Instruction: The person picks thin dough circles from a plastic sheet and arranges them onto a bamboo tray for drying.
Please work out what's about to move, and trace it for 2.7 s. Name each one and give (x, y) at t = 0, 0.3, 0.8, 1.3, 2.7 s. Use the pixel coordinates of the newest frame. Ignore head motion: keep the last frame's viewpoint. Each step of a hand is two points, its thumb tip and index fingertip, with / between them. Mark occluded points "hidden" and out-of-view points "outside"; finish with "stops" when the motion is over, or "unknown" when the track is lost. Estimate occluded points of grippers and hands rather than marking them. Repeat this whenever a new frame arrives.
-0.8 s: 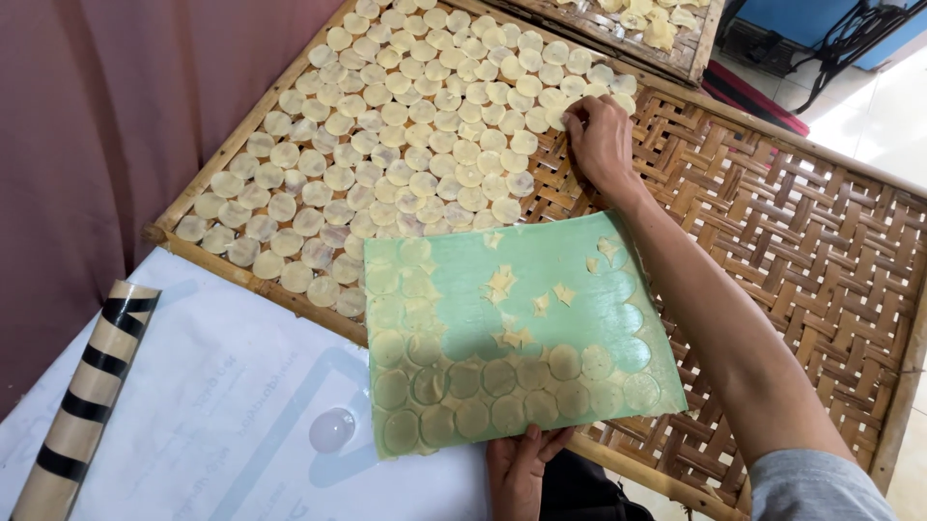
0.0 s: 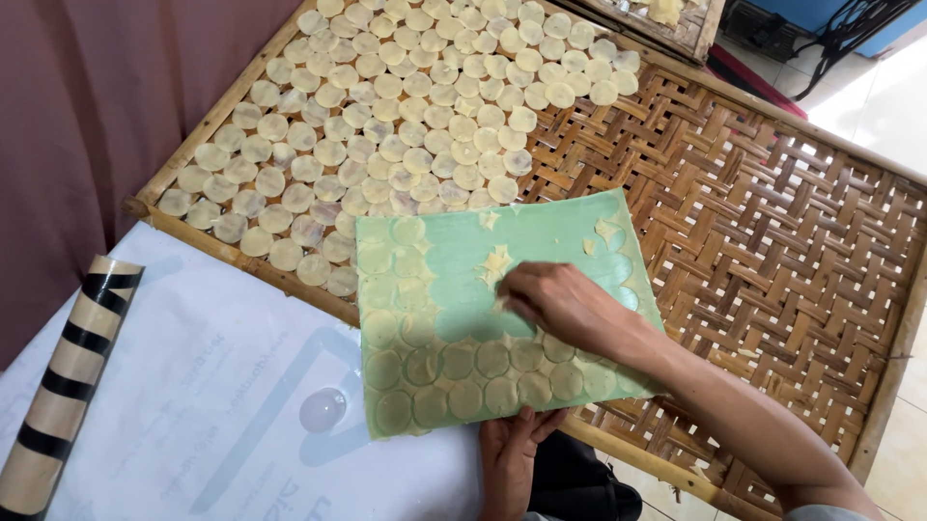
thin dough circle: (558, 347) (558, 347) (559, 349) (557, 328) (585, 101)
small dough scrap: (501, 300) (501, 282) stops
right hand: (507, 311)/(506, 299) (531, 301)/(515, 281) (565, 352)/(564, 330) (571, 332)/(574, 323) (573, 167)/(567, 153)

